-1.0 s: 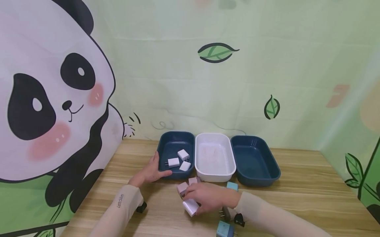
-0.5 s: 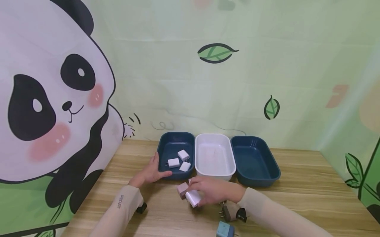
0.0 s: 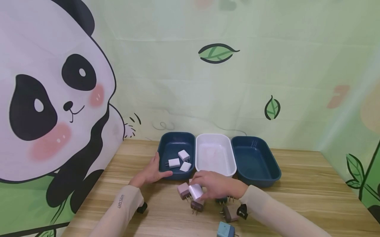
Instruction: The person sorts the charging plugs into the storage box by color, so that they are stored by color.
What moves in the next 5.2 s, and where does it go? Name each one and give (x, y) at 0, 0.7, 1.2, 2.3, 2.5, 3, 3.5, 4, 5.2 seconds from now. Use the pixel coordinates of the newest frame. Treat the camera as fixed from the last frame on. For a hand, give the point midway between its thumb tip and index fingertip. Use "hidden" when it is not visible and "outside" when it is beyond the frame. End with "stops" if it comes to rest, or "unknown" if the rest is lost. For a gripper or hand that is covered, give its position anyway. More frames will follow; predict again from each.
white charging plug: (196, 192) (199, 182) (199, 175) (185, 162) (184, 162) (179, 163) (177, 164) (176, 167) (176, 168)
right hand: (192, 187) (194, 179) (193, 172) (181, 159) (179, 159) (175, 160) (173, 161) (173, 160) (194, 159)

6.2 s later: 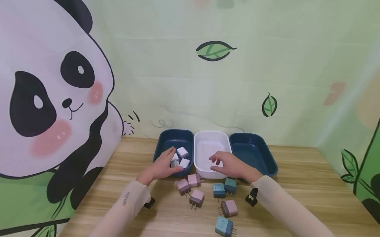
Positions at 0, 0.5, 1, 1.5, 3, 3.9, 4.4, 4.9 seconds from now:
blue two-tone charging plug: (230, 185) (230, 185) (230, 185) (230, 185) (231, 185) (230, 179) (226, 169) (221, 162)
left hand: (178, 155) (194, 158) unknown
right hand: (207, 161) (222, 171) (226, 176) (225, 179) (226, 180) (225, 175) (222, 165) (216, 159)

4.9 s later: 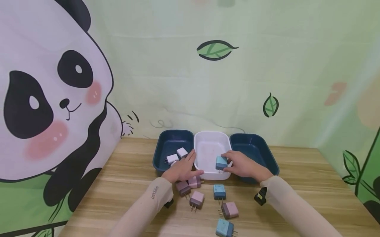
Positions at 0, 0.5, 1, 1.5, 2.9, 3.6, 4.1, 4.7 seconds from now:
blue two-tone charging plug: (221, 163) (217, 159) (212, 158) (210, 156) stops
right hand: (217, 160) (213, 156) (208, 155) (206, 154) (209, 160) (214, 190) (215, 210) (216, 220)

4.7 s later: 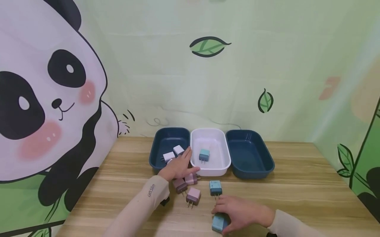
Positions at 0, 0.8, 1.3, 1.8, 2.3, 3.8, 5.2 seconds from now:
blue two-tone charging plug: (220, 223) (218, 221) (215, 211) (216, 197) (219, 185) (217, 163) (217, 154)
right hand: (212, 216) (210, 213) (208, 204) (210, 191) (212, 180) (211, 160) (211, 151)

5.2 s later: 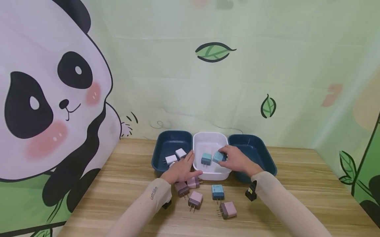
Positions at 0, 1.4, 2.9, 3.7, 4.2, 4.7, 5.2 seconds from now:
right hand: (213, 154) (214, 151) (214, 149) (214, 162) (216, 171) (215, 180) (213, 183)

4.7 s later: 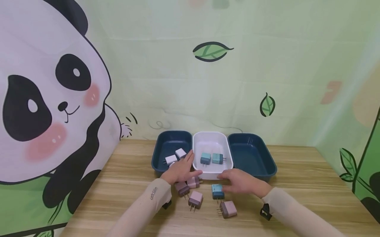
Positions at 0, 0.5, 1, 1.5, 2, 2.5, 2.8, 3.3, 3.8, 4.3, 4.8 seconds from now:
blue two-tone charging plug: (218, 191) (218, 191) (218, 191) (218, 191) (216, 192) (212, 191) (212, 188) (213, 180) (216, 175) (218, 169) (218, 164)
right hand: (215, 179) (213, 182) (212, 186) (211, 186) (209, 186) (206, 185) (205, 182) (207, 174) (209, 170) (211, 165) (212, 160)

